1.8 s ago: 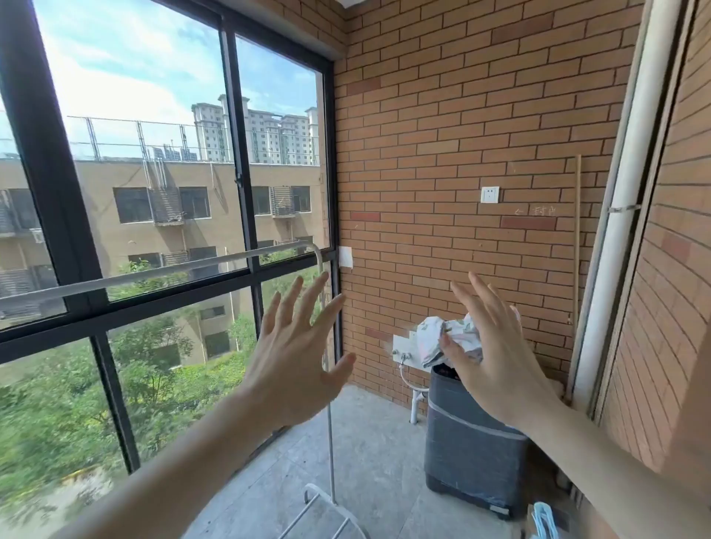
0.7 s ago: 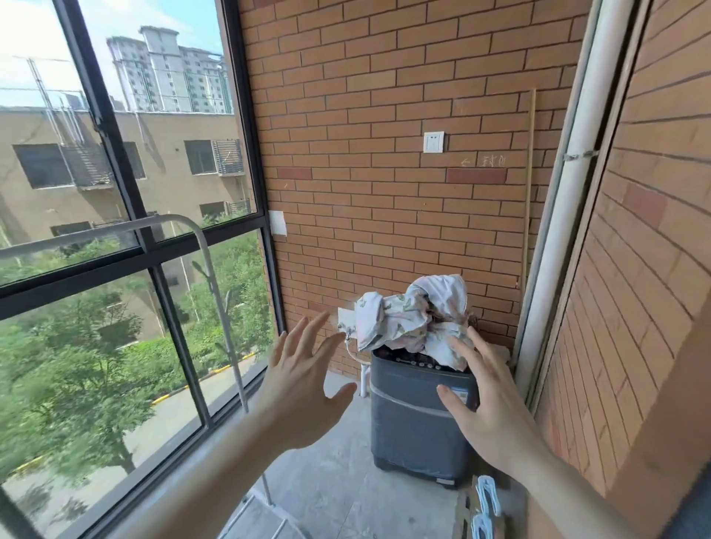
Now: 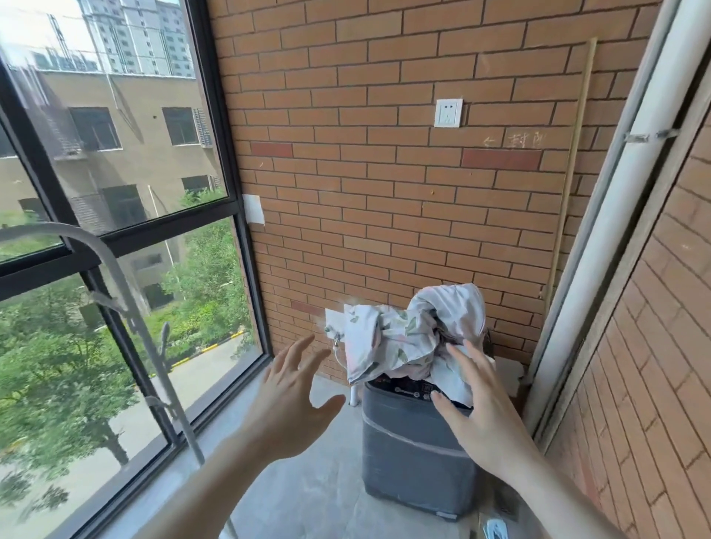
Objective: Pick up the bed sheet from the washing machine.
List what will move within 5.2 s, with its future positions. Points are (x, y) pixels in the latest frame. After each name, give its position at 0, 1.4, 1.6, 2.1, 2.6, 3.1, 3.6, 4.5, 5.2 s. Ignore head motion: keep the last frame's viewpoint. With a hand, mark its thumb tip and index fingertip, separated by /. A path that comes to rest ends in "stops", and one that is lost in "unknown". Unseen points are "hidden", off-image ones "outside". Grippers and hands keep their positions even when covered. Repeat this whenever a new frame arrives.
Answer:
floral bed sheet: (414, 337) (414, 337) (414, 333) (413, 355) (416, 328) (401, 294) (338, 352) outside outside
left hand: (344, 391)/(332, 344) (378, 299)/(362, 301) (377, 308)/(349, 310) (388, 339)/(367, 343) (388, 311)/(387, 303) (366, 280)/(364, 273) (302, 330)/(298, 323) outside unknown
right hand: (433, 392)/(446, 343) (426, 299)/(441, 279) (426, 328)/(442, 302) (432, 350)/(452, 329) (445, 320)/(443, 316) (429, 279)/(427, 276) (368, 323)/(362, 314) (271, 502)/(259, 485) outside

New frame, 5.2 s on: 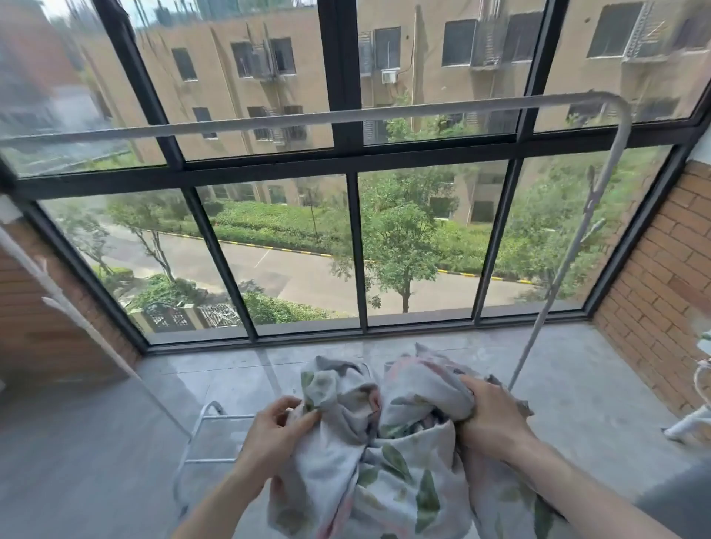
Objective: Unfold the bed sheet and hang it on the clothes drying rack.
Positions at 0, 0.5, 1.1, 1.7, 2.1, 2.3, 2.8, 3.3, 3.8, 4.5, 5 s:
floral bed sheet: (394, 450) (238, 495) outside outside outside outside (160, 535) (163, 525) outside outside outside
left hand: (321, 413)/(314, 416) (151, 373)/(151, 375) (158, 381)/(149, 386) (139, 372)/(138, 366) (203, 520)/(192, 491) (224, 512)/(229, 497) (188, 485)/(180, 456) (135, 414)/(112, 437) (165, 475)/(157, 472) (130, 462)/(124, 485) outside
right hand: (449, 421)/(446, 401) (362, 429)/(351, 417) (285, 491)/(306, 440) (237, 418)/(213, 436) (257, 411)/(254, 434) (254, 407)/(259, 431) (311, 357)/(293, 370) (320, 385)/(325, 390) (250, 427)/(243, 428) (266, 517)/(282, 444) outside

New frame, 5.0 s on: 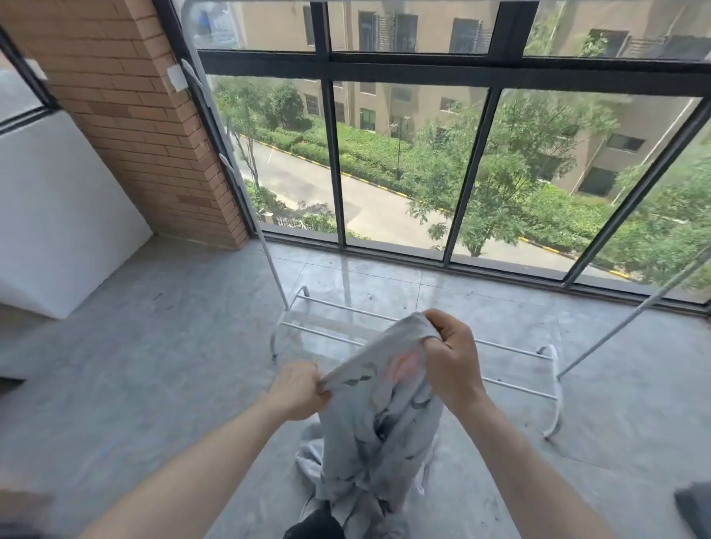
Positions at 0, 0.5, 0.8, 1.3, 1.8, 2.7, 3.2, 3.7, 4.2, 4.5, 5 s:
floral bed sheet: (375, 428) (333, 387) (268, 380) (264, 384) (229, 377) (239, 382) (235, 367) (258, 375) (246, 243) (239, 226) (270, 284)
left hand: (329, 394)/(315, 394) (284, 277)/(270, 293) (292, 291)/(259, 294) (216, 356)/(211, 357) (224, 303)/(198, 300) (215, 329)/(211, 326) (208, 289)/(212, 306) (219, 266)/(211, 291) (131, 71)/(125, 115) outside (185, 158)/(188, 161)
right hand: (428, 340)/(426, 347) (415, 370)/(442, 342) (326, 314)/(319, 320) (349, 317)/(349, 342) (259, 346)/(274, 318) (281, 332)/(281, 341) (278, 324)/(276, 342) (344, 379)/(330, 387) (339, 127)/(351, 166) (338, 121)/(359, 167) (340, 185)/(353, 219)

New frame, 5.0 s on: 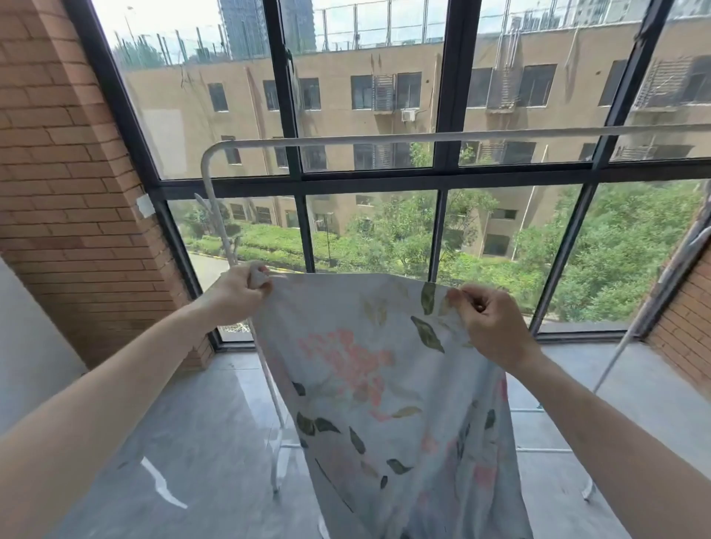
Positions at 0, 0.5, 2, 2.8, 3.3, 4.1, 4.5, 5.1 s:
floral bed sheet: (394, 400) (426, 427) (468, 352) (496, 354) (466, 276) (376, 216) (324, 230) (327, 203)
left hand: (265, 287)/(267, 289) (376, 331)/(362, 336) (307, 261)/(327, 253) (433, 186)/(447, 196) (345, 222)/(340, 230) (269, 53)/(269, 54) (275, 106)/(261, 102) (197, 66)/(225, 65)
right hand: (451, 290)/(471, 319) (466, 323)/(484, 351) (541, 198)/(558, 224) (467, 294)/(466, 268) (487, 145)/(518, 169) (424, 108)/(450, 139) (380, 117)/(408, 147) (362, 66)/(369, 95)

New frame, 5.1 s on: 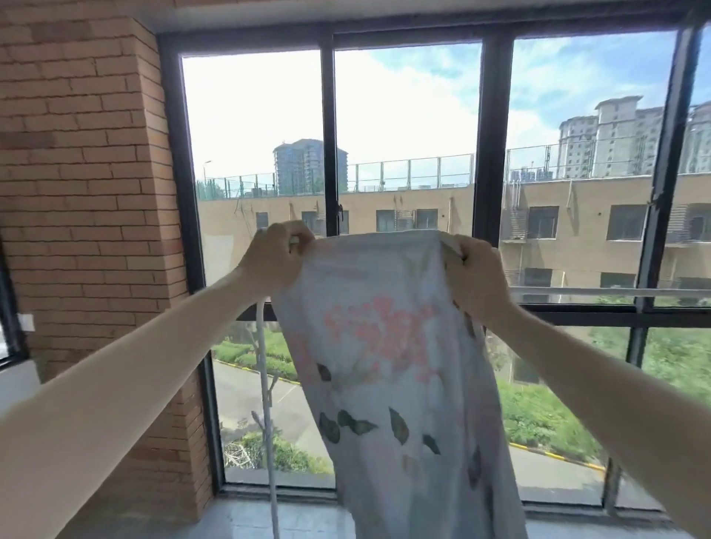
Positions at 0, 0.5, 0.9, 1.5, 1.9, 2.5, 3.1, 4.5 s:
floral bed sheet: (400, 378) (379, 427) (382, 416) (349, 434) (396, 443) (376, 452) (378, 457) (373, 453)
left hand: (290, 249)/(314, 249) (370, 341)/(352, 325) (328, 300)/(344, 302) (356, 258)/(354, 278) (308, 282)/(299, 303) (304, 311)/(346, 328) (334, 307)/(346, 322) (259, 297)/(294, 306)
right hand: (436, 253)/(445, 278) (416, 280)/(423, 317) (422, 291)/(441, 327) (386, 451)/(381, 462) (434, 278)/(432, 307) (435, 288)/(454, 317) (420, 324)/(453, 351) (473, 312)/(491, 336)

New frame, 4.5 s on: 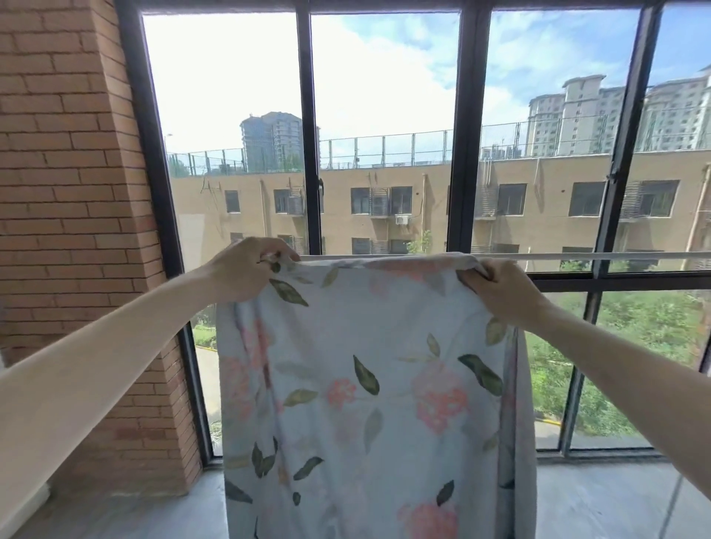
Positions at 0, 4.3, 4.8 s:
floral bed sheet: (375, 395) (406, 377) (411, 377)
left hand: (262, 260)/(296, 268) (367, 200)/(360, 223) unknown
right hand: (462, 269)/(478, 289) (488, 367)/(501, 373) unknown

